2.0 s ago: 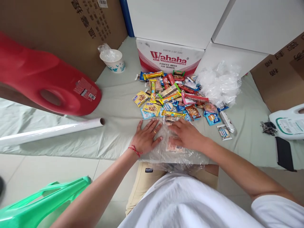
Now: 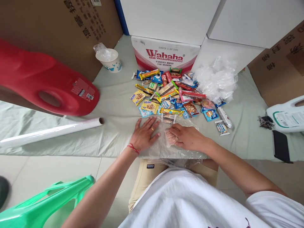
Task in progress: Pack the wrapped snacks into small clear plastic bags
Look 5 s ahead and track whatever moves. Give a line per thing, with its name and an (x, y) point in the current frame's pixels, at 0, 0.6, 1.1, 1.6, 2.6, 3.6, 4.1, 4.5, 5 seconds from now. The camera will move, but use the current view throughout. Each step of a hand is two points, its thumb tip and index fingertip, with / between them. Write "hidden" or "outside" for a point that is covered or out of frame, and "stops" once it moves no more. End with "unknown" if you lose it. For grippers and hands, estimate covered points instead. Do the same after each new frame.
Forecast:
clear plastic film sheet: (180, 147) (175, 141) (174, 135) (182, 142) (186, 147) (171, 139) (178, 137) (182, 137) (177, 138)
left hand: (159, 133)/(160, 121) (150, 164)/(160, 162) (149, 133)/(148, 137) (175, 163)/(178, 159) (160, 149)/(166, 148) (180, 157)/(186, 154) (168, 141)/(164, 131) (168, 137)/(168, 130) (169, 135)/(167, 124)
right hand: (176, 142)/(167, 130) (195, 162)/(186, 162) (192, 129)/(191, 130) (183, 116)/(178, 115) (185, 150)/(183, 151) (176, 130)/(178, 132) (176, 135)/(178, 137) (172, 122)/(170, 114) (173, 122)/(172, 123)

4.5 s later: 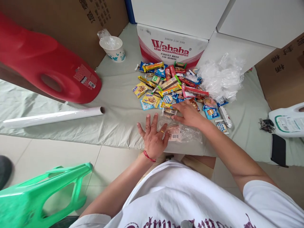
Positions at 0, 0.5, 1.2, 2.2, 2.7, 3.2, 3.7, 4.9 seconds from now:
clear plastic film sheet: (181, 132) (179, 132) (172, 136) (177, 136) (170, 135) (169, 134) (191, 132) hidden
pale pink snack packet: (174, 133) (174, 133) (171, 137) (175, 136) (171, 138) (169, 135) (193, 132) hidden
left hand: (168, 132)/(168, 125) (168, 130)/(167, 119) (151, 127)/(153, 126) (177, 143)/(182, 132) (172, 150)/(181, 142) (164, 138)/(165, 137) (198, 152)/(202, 155) unknown
right hand: (173, 117)/(171, 109) (173, 117)/(173, 119) (170, 139)/(167, 137) (185, 140)/(186, 137) (172, 129)/(170, 131) (174, 134)/(170, 133) (199, 135)/(194, 136) (256, 69)/(254, 74)

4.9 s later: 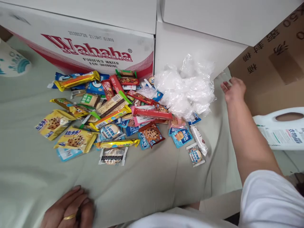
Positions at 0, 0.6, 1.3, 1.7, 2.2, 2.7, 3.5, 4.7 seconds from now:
clear plastic film sheet: hidden (199, 115) (122, 199) (124, 203) (131, 203) (146, 190) (140, 211) (131, 197)
right hand: (229, 73)/(228, 79) (198, 117)/(197, 116) (142, 214)/(150, 205) (133, 218)/(140, 211) (132, 216)/(142, 209) (145, 218)/(154, 206) (164, 194)/(170, 179) (171, 217)/(175, 208)

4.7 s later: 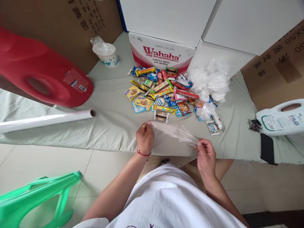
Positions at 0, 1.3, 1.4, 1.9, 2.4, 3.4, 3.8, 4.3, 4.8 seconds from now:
clear plastic film sheet: (175, 132) (176, 139) (177, 141) (170, 139) (166, 142) (177, 140) (171, 141) stops
brown cookie packet: (184, 108) (184, 108) (184, 108) (184, 108) (184, 108) (184, 108) (184, 106) (167, 135) (168, 131)
left hand: (151, 124)/(154, 125) (178, 128)/(171, 133) (180, 129)/(172, 135) (149, 132)/(144, 141) (145, 124)/(143, 121) (158, 132)/(160, 128) (158, 131)/(158, 120) (157, 132)/(159, 121) (152, 129)/(155, 118)
right hand: (199, 143)/(200, 144) (190, 152)/(193, 149) (181, 149)/(185, 145) (190, 134)/(190, 136) (186, 134)/(186, 136) (195, 128)/(193, 128) (182, 110)/(186, 107) (170, 138)/(167, 125) (181, 103)/(180, 99)

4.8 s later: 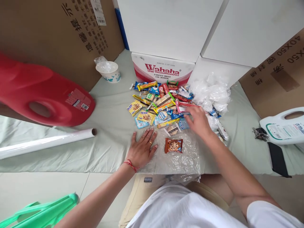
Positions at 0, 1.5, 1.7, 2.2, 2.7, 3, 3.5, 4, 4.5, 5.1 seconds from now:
clear plastic film sheet: (180, 156) (180, 156) (180, 156) (180, 156) (180, 156) (174, 154) (167, 148) (166, 148) (171, 149) (175, 147)
brown cookie packet: (173, 146) (171, 146) (172, 144) (167, 148) (166, 150) (166, 150) (166, 150) (166, 150) (166, 150) (171, 148)
long red snack bar: (187, 104) (178, 117) stops
left hand: (156, 145)/(158, 133) (157, 145)/(158, 132) (157, 145)/(158, 133) (156, 145)/(158, 133) (156, 145)/(158, 133) (155, 144)/(158, 133) (144, 148)/(151, 137) (142, 146)/(144, 147) (168, 169)/(175, 164) (164, 150)/(168, 146)
right hand: (185, 116)/(184, 111) (175, 150)/(172, 141) (176, 149)/(170, 139) (173, 153)/(168, 142) (173, 183)/(170, 164) (176, 165)/(171, 164) (171, 140)/(174, 143) (171, 140)/(175, 143) (172, 140)/(176, 143) (173, 128)/(173, 128)

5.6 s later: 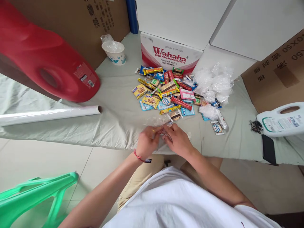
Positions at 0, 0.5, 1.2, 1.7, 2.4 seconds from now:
clear plastic film sheet: (167, 130) (164, 134) (167, 132) (171, 131) (179, 134)
brown cookie packet: (164, 130) (166, 130) (166, 128) (166, 129) (173, 130)
left hand: (156, 131)/(161, 128) (161, 118)/(158, 117) (161, 122)/(156, 117) (162, 121)/(159, 119) (171, 136)/(176, 129)
right hand: (164, 136)/(162, 127) (168, 136)/(160, 131) (166, 136)/(159, 133) (166, 136)/(159, 133) (184, 138)/(185, 138)

